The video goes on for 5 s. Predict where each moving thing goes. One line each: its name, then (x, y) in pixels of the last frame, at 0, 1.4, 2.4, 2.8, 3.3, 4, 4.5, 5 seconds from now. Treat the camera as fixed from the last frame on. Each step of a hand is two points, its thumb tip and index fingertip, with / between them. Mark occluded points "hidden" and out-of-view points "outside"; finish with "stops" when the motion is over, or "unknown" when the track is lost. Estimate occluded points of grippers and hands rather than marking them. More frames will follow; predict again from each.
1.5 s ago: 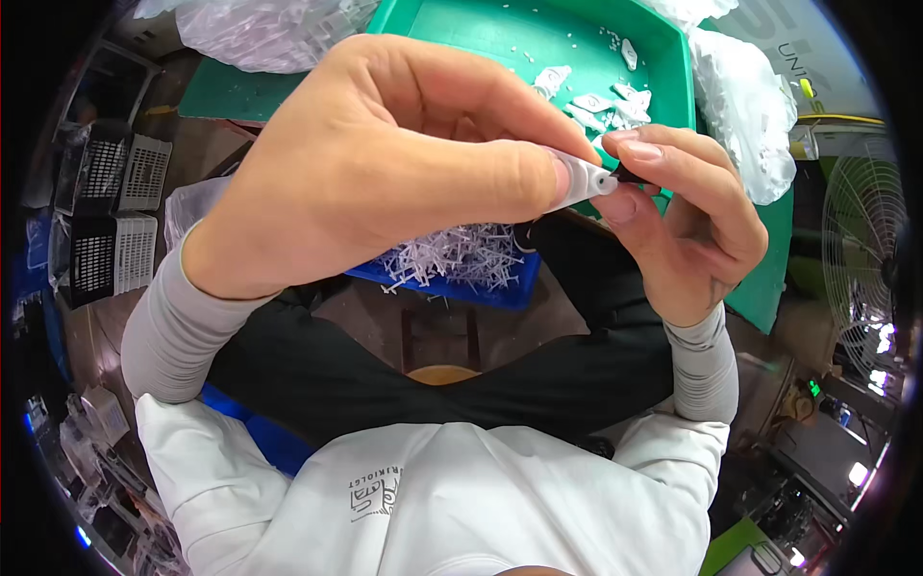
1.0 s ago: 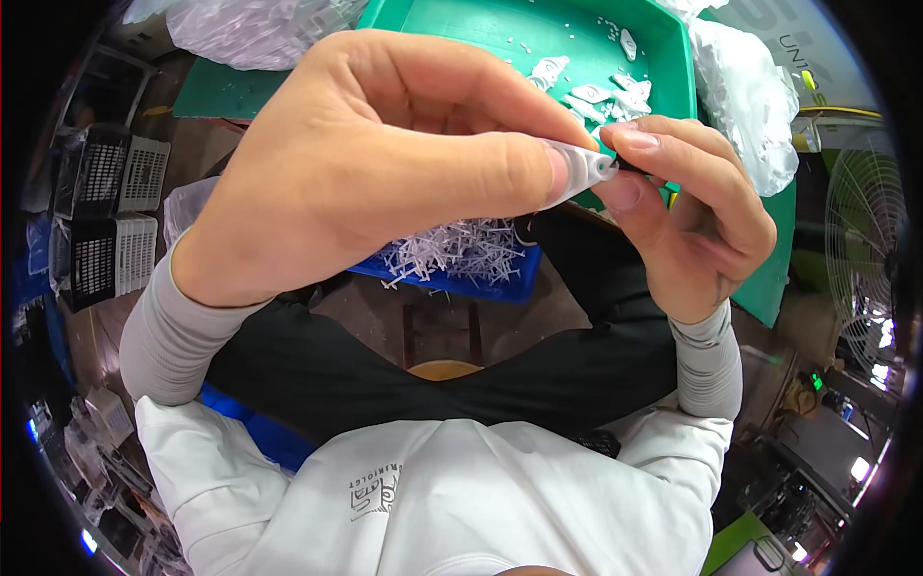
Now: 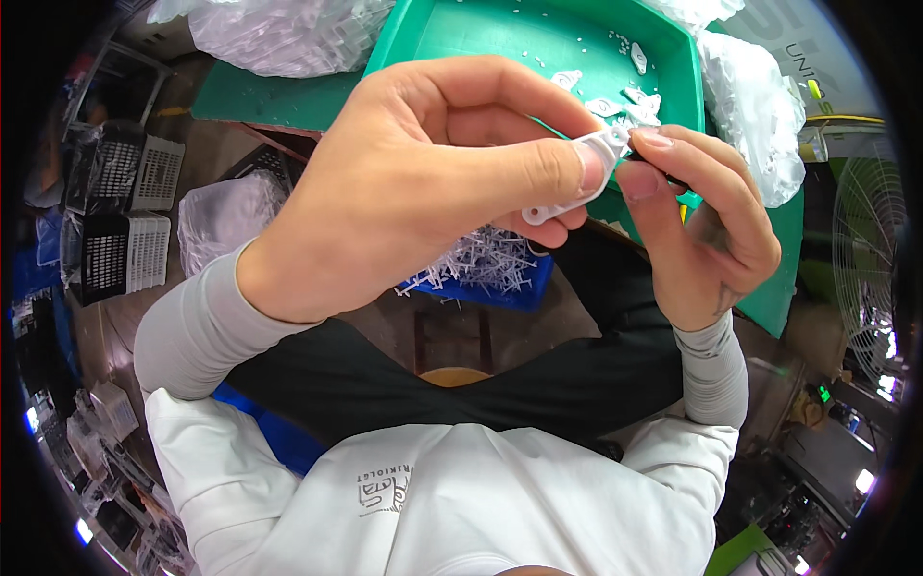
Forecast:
small black trimming knife: (642, 157) (505, 193) (649, 159) (645, 160) (653, 152) (655, 146) (689, 174) (698, 165)
white diamond-shaped plastic part: hidden (566, 42) (589, 123) (573, 122) (600, 157) (586, 151) (585, 141) (555, 110)
left hand: (593, 160)/(592, 137) (574, 60)/(575, 46) (638, 112)/(646, 62) (547, 102)/(561, 72) (530, 124)/(540, 108) (551, 108)/(563, 80) (589, 160)/(612, 122) (542, 109)/(565, 87)
right hand: (636, 173)/(650, 138) (536, 222)/(513, 168) (624, 179)/(652, 137) (625, 180)/(655, 141) (642, 173)/(663, 134) (646, 173)/(663, 134) (631, 161)/(635, 129) (624, 151)/(610, 144)

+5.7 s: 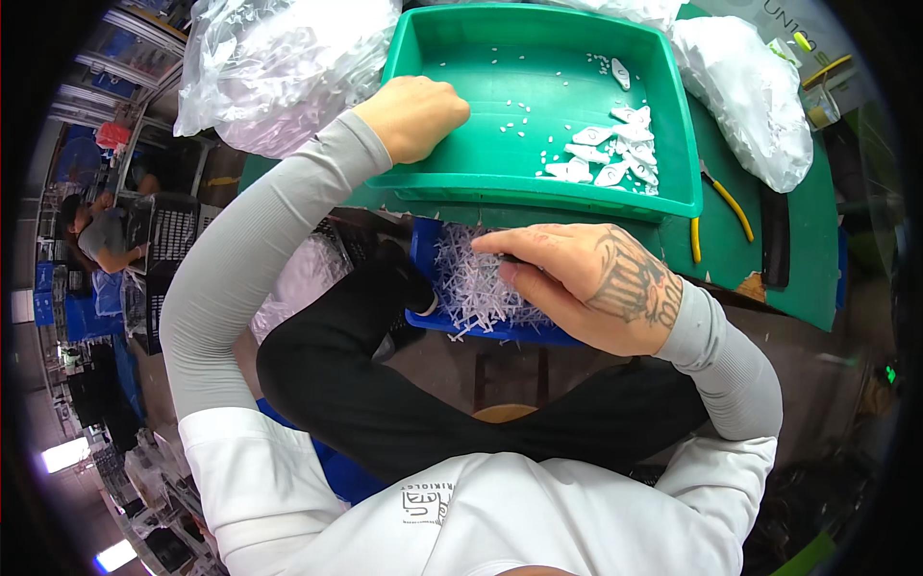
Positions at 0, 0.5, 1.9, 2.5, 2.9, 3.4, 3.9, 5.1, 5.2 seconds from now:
small black trimming knife: (512, 259) (583, 144) (597, 201) (601, 199) (593, 194) (593, 197) (615, 146) (588, 178) (591, 169)
white diamond-shaped plastic part: hidden (518, 200) (514, 219) (522, 221) (512, 244) (536, 247) (499, 211) hidden hidden
left hand: (428, 133)/(434, 123) (508, 168)/(502, 125) (481, 209)/(502, 174) (485, 216)/(509, 175) (493, 244)/(501, 190) (494, 237)/(495, 197) (491, 201)/(489, 167) (503, 118)/(516, 88) (498, 135)/(514, 95)
right hand: (519, 274)/(497, 249) (598, 173)/(564, 116) (572, 233)/(573, 177) (585, 221)/(577, 175) (584, 217)/(574, 169) (584, 215)/(574, 170) (620, 170)/(605, 124) (547, 208)/(529, 174) (560, 198)/(548, 155)

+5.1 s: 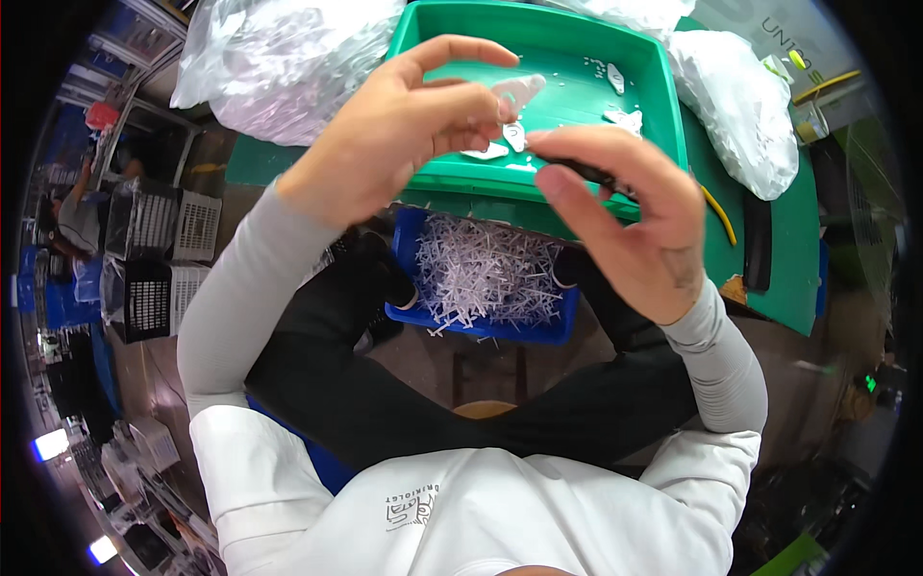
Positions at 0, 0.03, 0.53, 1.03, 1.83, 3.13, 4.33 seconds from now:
small black trimming knife: (584, 170) (588, 161) (593, 182) (583, 205) (581, 204) (614, 194) hidden
white diamond-shaped plastic part: (515, 94) (510, 109) (498, 186) (496, 192) (504, 201) (490, 173) hidden
left hand: (503, 109)/(516, 81) (498, 124)/(514, 87) (493, 180)/(502, 147) (478, 186)/(477, 144) (485, 193)/(482, 159) (478, 190)/(467, 174) (499, 132)/(523, 118)
right hand: (542, 198)/(527, 163) (556, 189)/(547, 146) (576, 211)/(576, 153) (569, 228)/(570, 182) (577, 225)/(571, 185) (547, 212)/(544, 155) (498, 298)/(483, 277)

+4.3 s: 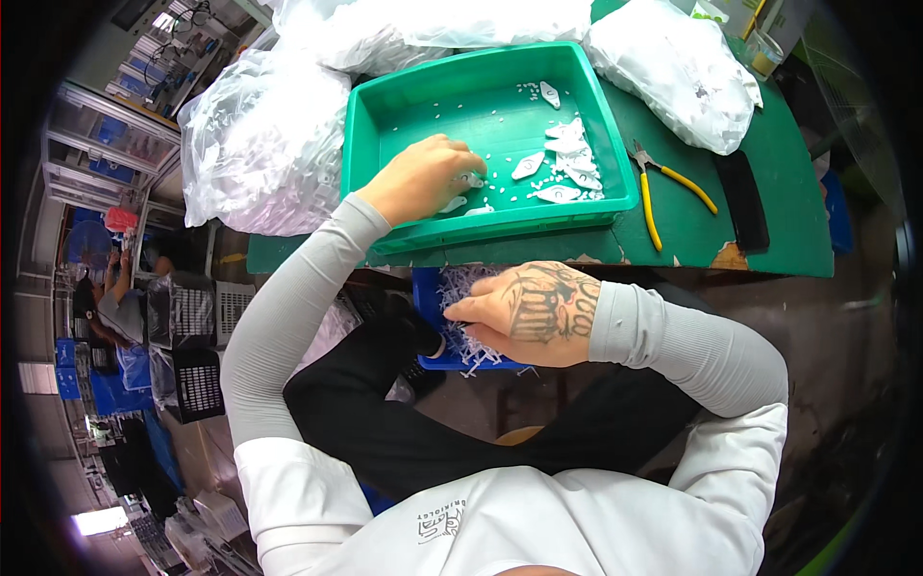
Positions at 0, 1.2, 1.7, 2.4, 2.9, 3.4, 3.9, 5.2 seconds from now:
small black trimming knife: hidden (495, 217) (504, 216) (499, 217) (496, 215) (499, 219) (503, 221) (500, 115)
white diamond-shaped plastic part: (473, 179) (407, 242) (429, 232) (444, 231) (445, 233) (434, 258) (453, 253) hidden
left hand: (461, 183)/(479, 163) (402, 246)/(405, 209) (404, 235)/(412, 202) (397, 241)/(405, 210) (412, 232)/(418, 201) (421, 258)/(423, 237) (426, 250)/(420, 236) (452, 185)/(446, 163)
right hand: (479, 331)/(465, 316) (493, 236)/(466, 200) (502, 237)/(473, 201) (501, 235)/(470, 200) (505, 232)/(473, 204) (502, 229)/(470, 201) (499, 234)/(472, 202) (509, 140)/(490, 107)

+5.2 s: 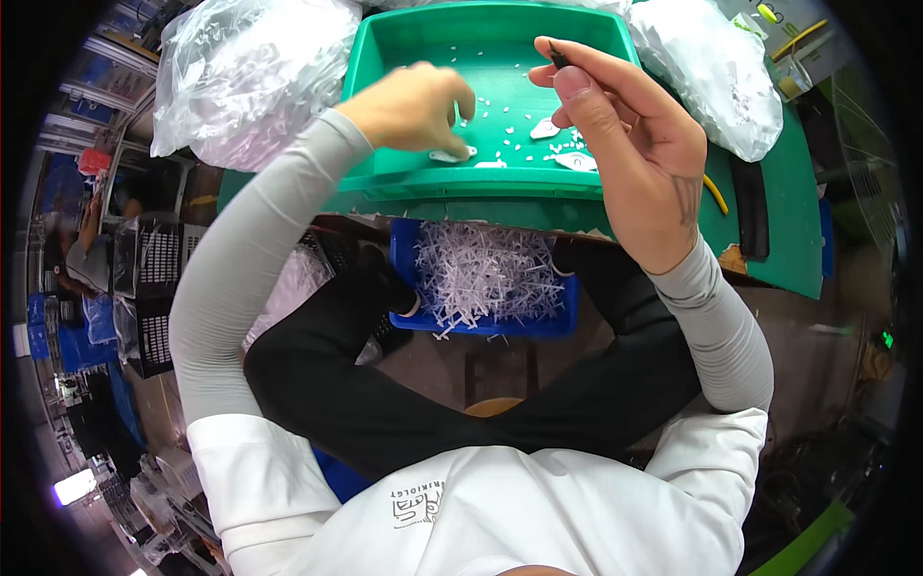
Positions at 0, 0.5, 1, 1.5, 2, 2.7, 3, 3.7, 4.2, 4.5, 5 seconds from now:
small black trimming knife: (561, 62) (535, 115) (542, 157) (524, 183) (527, 187) (535, 180) (537, 151) (545, 169) (551, 182) (575, 165) (541, 195)
white diamond-shaped plastic part: (453, 153) (459, 167) (442, 187) (448, 197) (444, 202) (458, 215) (436, 185) hidden hidden hidden hidden
white diamond-shaped plastic part: (547, 128) (547, 128) (547, 128) (547, 128) (547, 128) (547, 128) (547, 128) (547, 128) (491, 123) (455, 182) (455, 197)
left hand: (461, 133)/(457, 110) (445, 154)/(461, 139) (426, 182)/(431, 152) (423, 189)/(424, 155) (423, 202)/(423, 165) (455, 197)/(437, 182) (424, 186)/(408, 169) outside (492, 143)/(493, 116) (437, 219)/(442, 142) (430, 243)/(424, 138)
right hand: (568, 91)/(547, 52) (531, 141)/(524, 93) (525, 194)/(513, 117) (521, 209)/(503, 163) (531, 205)/(507, 166) (533, 193)/(512, 158) (534, 181)/(521, 132) (478, 355)/(465, 323) (522, 191)/(488, 155) (547, 193)/(536, 128) (537, 218)/(525, 174)

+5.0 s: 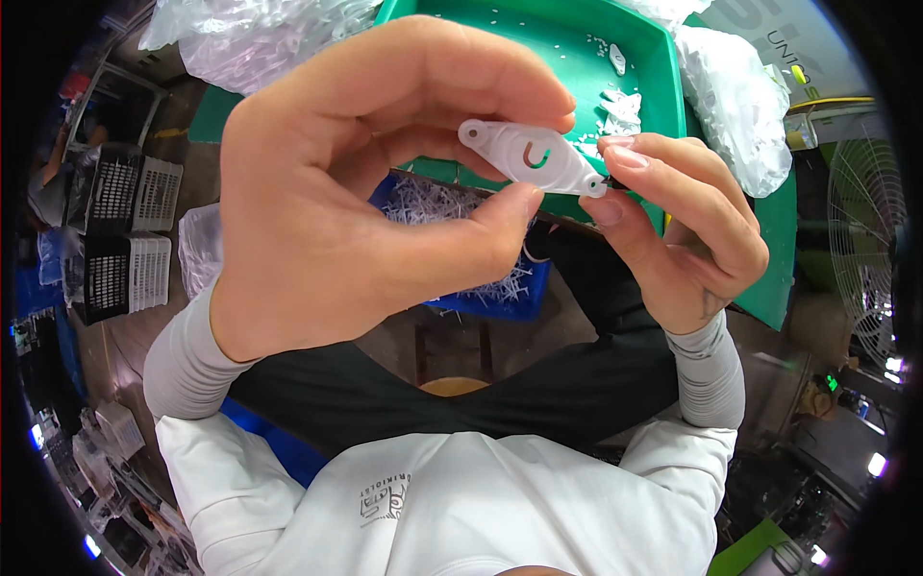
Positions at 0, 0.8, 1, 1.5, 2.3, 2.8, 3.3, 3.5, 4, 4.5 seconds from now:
small black trimming knife: (617, 181) (617, 184) (617, 183) (618, 185) (658, 172) (679, 182) (481, 271) (429, 295) (508, 240) (641, 150)
white diamond-shaped plastic part: (534, 157) (532, 165) (531, 165) (532, 167) (561, 164) (523, 129) hidden hidden hidden hidden
white diamond-shaped plastic part: hidden hidden hidden hidden hidden hidden hidden hidden (542, 78) (508, 124)
left hand: (489, 202)/(535, 81) (470, 204)/(500, 93) (476, 201)/(503, 86) (481, 208)/(510, 84) (517, 220)/(531, 168) (497, 170)/(512, 137) unknown
right hand: (596, 202)/(619, 156) (607, 204)/(619, 159) (606, 206)/(617, 159) (608, 203)/(617, 160) (627, 177)/(642, 132) (593, 164)/(590, 150) (489, 314)/(472, 293) (472, 310)/(458, 289) (568, 178)/(554, 126) (596, 170)/(620, 103)

